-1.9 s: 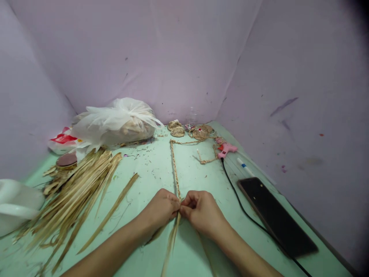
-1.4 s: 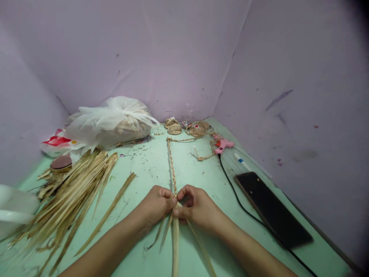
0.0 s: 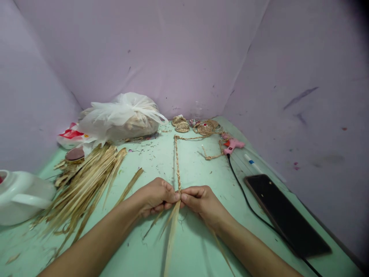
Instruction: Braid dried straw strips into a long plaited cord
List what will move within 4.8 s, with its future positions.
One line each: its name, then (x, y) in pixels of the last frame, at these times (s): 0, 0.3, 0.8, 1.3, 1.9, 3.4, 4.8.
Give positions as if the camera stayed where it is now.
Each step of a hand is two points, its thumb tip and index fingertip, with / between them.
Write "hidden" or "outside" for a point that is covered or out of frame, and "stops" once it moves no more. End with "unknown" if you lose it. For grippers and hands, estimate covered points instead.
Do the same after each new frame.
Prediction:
braided straw cord: (178, 171) (179, 170) (179, 171) (179, 170) (179, 171) (184, 172) (182, 177)
right hand: (179, 195)/(179, 203) (180, 193)/(182, 201) (182, 197)/(183, 202) (180, 195)/(186, 205) (183, 203)/(184, 207) (191, 195)/(191, 206) (189, 209)/(185, 212)

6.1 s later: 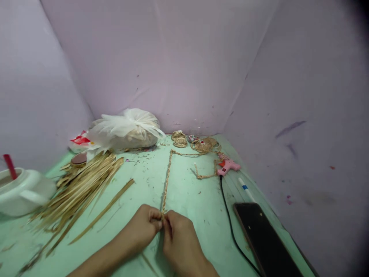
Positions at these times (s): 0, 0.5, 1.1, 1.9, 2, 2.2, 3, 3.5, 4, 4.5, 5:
braided straw cord: (167, 186) (166, 187) (165, 192) (163, 192) (165, 192) (163, 192) (162, 194) (161, 195) (160, 195) (164, 192) (164, 193)
left hand: (160, 227)/(163, 233) (160, 226)/(156, 231) (159, 232)/(153, 237) (160, 230)/(154, 238) (157, 232)/(153, 240) (154, 228)/(153, 240) (150, 249)/(160, 241) (154, 227)/(156, 227) (160, 233)/(159, 235) (155, 232)/(151, 238) (156, 234)/(146, 235)
right hand: (167, 223)/(162, 229) (170, 224)/(166, 229) (165, 239)/(161, 241) (158, 226)/(157, 237) (159, 227)/(158, 239) (157, 226)/(155, 235) (158, 226)/(154, 225) (157, 227)/(158, 230) (155, 229)/(157, 238) (169, 232)/(165, 238) (160, 250)/(159, 250)

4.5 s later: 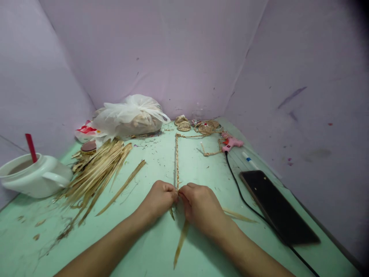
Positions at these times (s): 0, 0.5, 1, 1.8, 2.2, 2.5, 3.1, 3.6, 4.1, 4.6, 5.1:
left hand: (174, 198)/(171, 202) (176, 198)/(168, 199) (178, 198)/(175, 201) (173, 212)/(178, 209) (177, 188)/(176, 185) (179, 194)/(178, 186) (172, 201)/(168, 204) (175, 202)/(174, 205) (177, 201)/(174, 204) (175, 207)/(173, 217) (177, 189)/(177, 193)
right hand: (186, 197)/(183, 202) (181, 211)/(179, 212) (183, 184)/(183, 190) (178, 195)/(179, 196) (176, 192)/(180, 195) (176, 193)/(179, 196) (184, 199)/(182, 202) (180, 209)/(178, 216) (178, 198)/(177, 203) (181, 200)/(181, 200) (178, 197)/(181, 198)

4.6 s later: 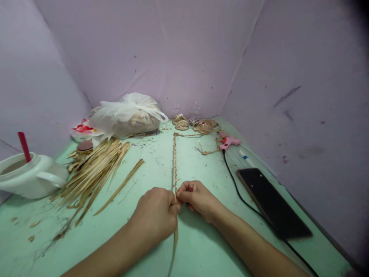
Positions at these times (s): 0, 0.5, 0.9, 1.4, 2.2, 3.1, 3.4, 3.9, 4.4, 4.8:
braided straw cord: (175, 165) (175, 166) (174, 166) (175, 166) (175, 166) (177, 141) (177, 145) stops
left hand: (174, 205)/(171, 215) (176, 188)/(176, 192) (176, 197)/(169, 204) (174, 201)/(176, 205) (173, 198)/(170, 204) (179, 158)/(182, 161) (179, 162)/(179, 166) (180, 158)/(181, 159) (175, 152)/(175, 153) (178, 157)/(178, 158)
right hand: (179, 199)/(179, 199) (176, 195)/(179, 196) (178, 196)/(178, 201) (193, 192)/(192, 197) (206, 152)/(204, 150) (189, 158)/(181, 158) (185, 163)/(179, 163) (186, 159)/(181, 163) (188, 156)/(183, 159) (187, 157)/(184, 159)

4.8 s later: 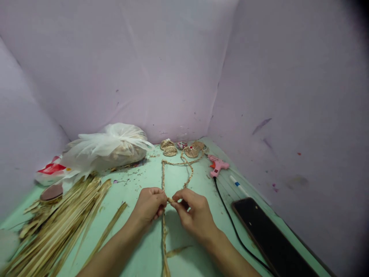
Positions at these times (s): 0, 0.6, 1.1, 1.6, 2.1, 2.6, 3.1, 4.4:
braided straw cord: (164, 186) (163, 201) (165, 206) (163, 216) (164, 213) (163, 215) stops
left hand: (166, 201)/(166, 202) (168, 196)/(168, 196) (162, 199)/(163, 196) (170, 259)/(164, 273) (169, 272)/(168, 271) outside (171, 262)/(171, 265) (161, 272)/outside
right hand: (176, 202)/(173, 204) (179, 187)/(180, 189) (208, 166)/(208, 155) (179, 232)/(174, 229) (166, 260)/(169, 263) (164, 263)/(169, 262) (161, 269)/(167, 265) (175, 220)/(177, 222)

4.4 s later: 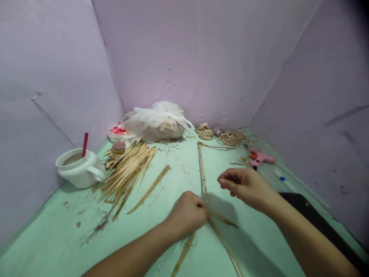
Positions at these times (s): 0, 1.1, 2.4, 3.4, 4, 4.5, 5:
braided straw cord: (203, 177) (195, 152) (208, 177) (208, 179) (211, 177) (211, 176) (208, 176)
dried straw strip: hidden (151, 165) (213, 208) hidden (200, 248) (200, 248) (192, 246)
left hand: (202, 215)/(206, 221) (207, 215)/(212, 215) (210, 211)/(209, 216) (209, 212)/(206, 219) (219, 211)/(211, 216) (218, 212)/(214, 219) (212, 212)/(209, 220)
right hand: (220, 182)/(220, 185) (154, 146)/(156, 149) (218, 211)/(215, 216) (212, 219)/(208, 227) (216, 209)/(212, 205) (212, 217)/(207, 213) (214, 214)/(212, 221)

